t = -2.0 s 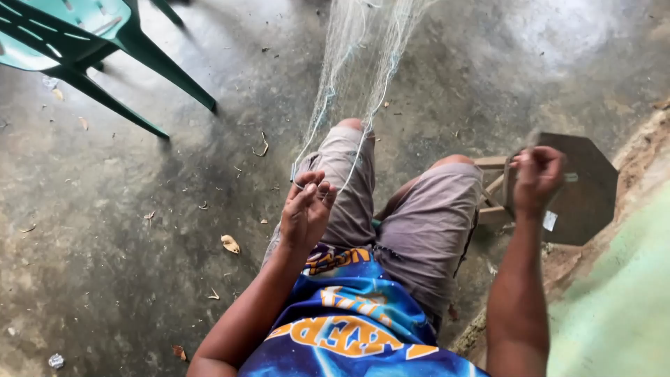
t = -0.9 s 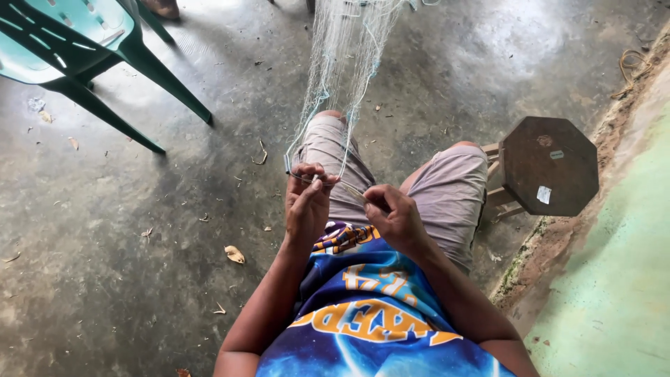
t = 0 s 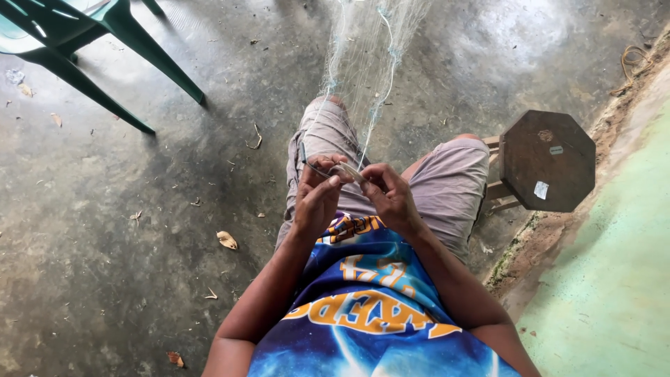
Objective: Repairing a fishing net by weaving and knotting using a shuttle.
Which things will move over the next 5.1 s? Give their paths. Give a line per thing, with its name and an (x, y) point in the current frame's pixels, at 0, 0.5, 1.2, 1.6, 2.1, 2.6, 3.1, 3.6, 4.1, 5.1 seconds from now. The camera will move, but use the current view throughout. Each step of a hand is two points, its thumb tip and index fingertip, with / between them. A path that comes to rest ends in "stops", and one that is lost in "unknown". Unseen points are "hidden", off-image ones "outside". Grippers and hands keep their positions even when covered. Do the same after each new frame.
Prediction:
white fishing net with blue cord: (363, 63) (360, 62) (368, 64) (360, 66) (357, 67) (346, 57) (351, 64) (360, 63) (357, 65) (355, 75)
white netting shuttle: (354, 174) (350, 167) (365, 142) (389, 127) (395, 142) (463, 145) (469, 151) (365, 174) (356, 170) (410, 79)
left hand: (335, 179)/(326, 165) (345, 178)/(338, 165) (343, 171)/(345, 161) (346, 174)/(341, 162) (350, 173)/(339, 165) (334, 165)/(330, 159) (344, 164)/(341, 155) (338, 178)/(332, 163) (344, 178)/(338, 163) (351, 174)/(337, 168)
right hand: (363, 181)/(362, 177) (366, 172)/(365, 158) (364, 135)/(363, 125) (391, 124)/(384, 114) (388, 136)/(385, 118) (469, 139)/(470, 120) (477, 136)/(470, 118) (367, 184)/(368, 173) (362, 173)/(363, 171) (414, 77)/(410, 79)

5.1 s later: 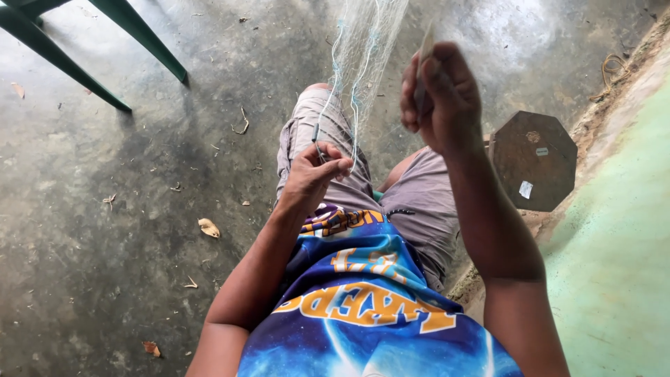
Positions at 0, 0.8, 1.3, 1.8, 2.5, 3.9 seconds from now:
white netting shuttle: (423, 68) (382, 192) (366, 191) (387, 216) (362, 197) (364, 158)
left hand: (349, 164)/(334, 157) (344, 155)/(336, 148) (345, 155)/(335, 148) (340, 149)/(328, 145) (345, 154)/(333, 149) (335, 155)/(332, 151)
right hand: (428, 66)/(422, 68) (366, 178)/(359, 176) (347, 183)/(340, 183) (362, 202)/(355, 194) (338, 178)/(329, 179) (344, 165)/(346, 163)

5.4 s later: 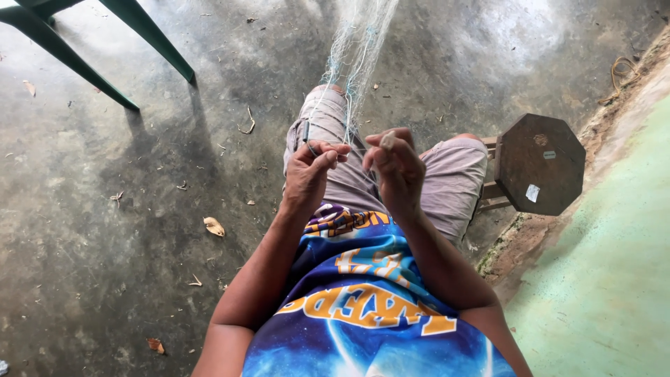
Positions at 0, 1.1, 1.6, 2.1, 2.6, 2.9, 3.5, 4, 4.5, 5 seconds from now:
white fishing net with blue cord: (353, 58) (342, 55) (339, 57) (345, 51) (339, 50) (345, 43) (298, 48) (338, 55) (347, 51) (352, 56)
white netting shuttle: (387, 143) (467, 155) (485, 154) (485, 102) (441, 30) (436, 28) (455, 63) (446, 114) (295, 253) (290, 263)
left hand: (336, 152)/(330, 151) (328, 151)/(322, 152) (327, 150)/(323, 154) (323, 153)/(318, 152) (329, 155)/(314, 149) (331, 161)/(317, 153) (278, 141)/(276, 135) (303, 169)/(296, 155) (315, 167)/(313, 152) (321, 166)/(313, 153)
right hand: (382, 153)/(371, 144) (454, 160)/(448, 153) (468, 146)/(454, 145) (463, 99)/(450, 104) (425, 37)/(416, 46) (425, 31)/(414, 39) (428, 67)/(418, 79) (417, 123)/(411, 123) (288, 241)/(280, 239) (287, 254)/(274, 246)

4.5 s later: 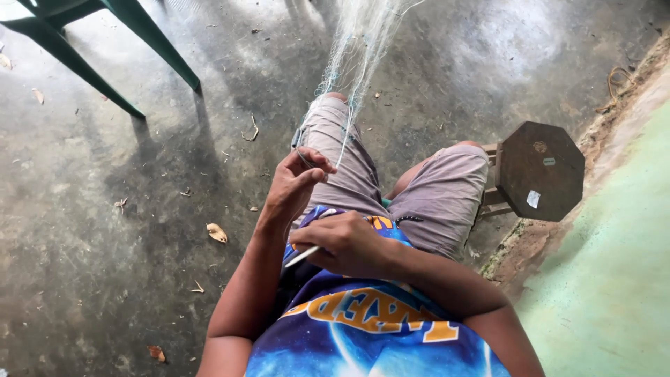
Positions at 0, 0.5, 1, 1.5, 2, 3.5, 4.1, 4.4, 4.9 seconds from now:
white fishing net with blue cord: (353, 61) (358, 66) (341, 67) (371, 67) (370, 68) (374, 64) (377, 65) (374, 65) (368, 69)
white netting shuttle: (304, 256) (298, 266) (365, 160) (360, 156) (363, 165) (372, 165) (366, 170) (363, 175) (451, 163)
left hand: (321, 172)/(319, 157) (327, 171)/(319, 159) (316, 166)/(309, 158) (339, 171)/(334, 163) (342, 173)/(339, 163) (356, 168)/(351, 160) (361, 173)/(357, 162) (354, 169)/(349, 162) (352, 166)/(345, 158)
right hand: (297, 244)/(289, 242) (295, 257)/(282, 249) (375, 169)/(364, 161) (371, 155)/(373, 150) (366, 165)/(366, 161) (386, 167)/(378, 161) (374, 172)/(372, 160) (359, 178)/(355, 171) (420, 175)/(427, 154)

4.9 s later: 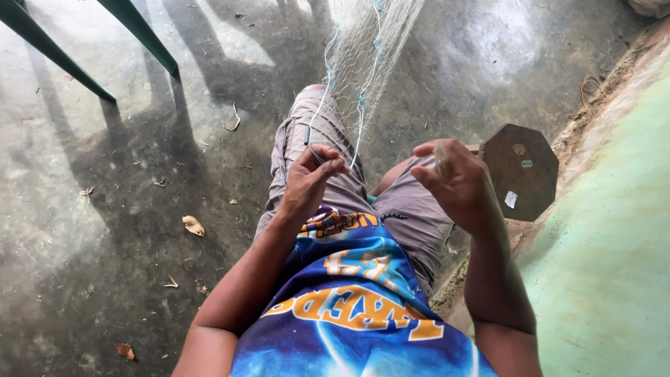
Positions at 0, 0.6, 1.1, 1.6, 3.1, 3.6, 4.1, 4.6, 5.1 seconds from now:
white fishing net with blue cord: (361, 63) (363, 62) (363, 66) (356, 69) (357, 66) (360, 62) (380, 70) (404, 65) (427, 64)
white netting shuttle: (442, 162) (412, 133) (440, 84) (459, 80) (499, 116) (513, 212) (466, 213) (432, 247) (432, 247)
left hand: (341, 161)/(334, 153) (344, 161)/(339, 155) (336, 163)/(338, 158) (345, 166)/(335, 159) (346, 156)/(332, 156) (349, 163)/(337, 158) (359, 167)/(347, 157) (352, 164)/(339, 156) (364, 161)/(356, 157)
right hand: (411, 173)/(419, 152) (402, 137)/(403, 134) (427, 86)/(427, 80) (440, 79)/(440, 75) (481, 89)/(477, 94) (474, 191)/(473, 190) (463, 207)/(459, 199) (462, 220)/(467, 216) (517, 190)/(514, 185)

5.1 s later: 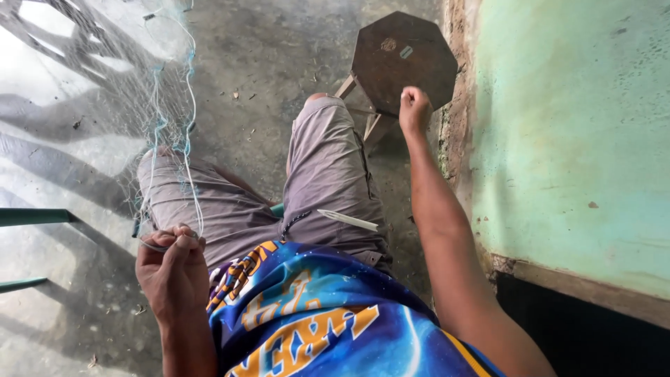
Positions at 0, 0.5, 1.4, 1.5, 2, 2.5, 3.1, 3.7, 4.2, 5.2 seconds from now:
white fishing net with blue cord: (157, 105) (160, 74) (143, 99) (132, 106) (112, 131) (74, 167) (71, 180) (78, 174) (82, 177) (78, 191)
small greenish razor blade: (406, 51) (404, 51) (374, 106) (381, 107) (324, 134) (199, 246) (198, 240) (192, 247) (191, 247) (197, 244)
left hand: (187, 237)/(171, 244) (186, 232)/(169, 238) (188, 236)/(166, 245) (195, 234)/(177, 243) (202, 237)/(185, 241) (183, 259)/(167, 264) (183, 264)/(167, 267) (185, 260)/(169, 265) (185, 260)/(170, 265) (182, 266)/(168, 273)
right hand: (408, 94)/(403, 91) (382, 59)/(408, 50) (372, 110)/(377, 97) (378, 107)/(379, 102) (314, 157)/(313, 133) (196, 266)/(200, 261) (188, 257)/(190, 253) (177, 265)/(178, 265) (176, 268)/(174, 268) (184, 264)/(182, 260)

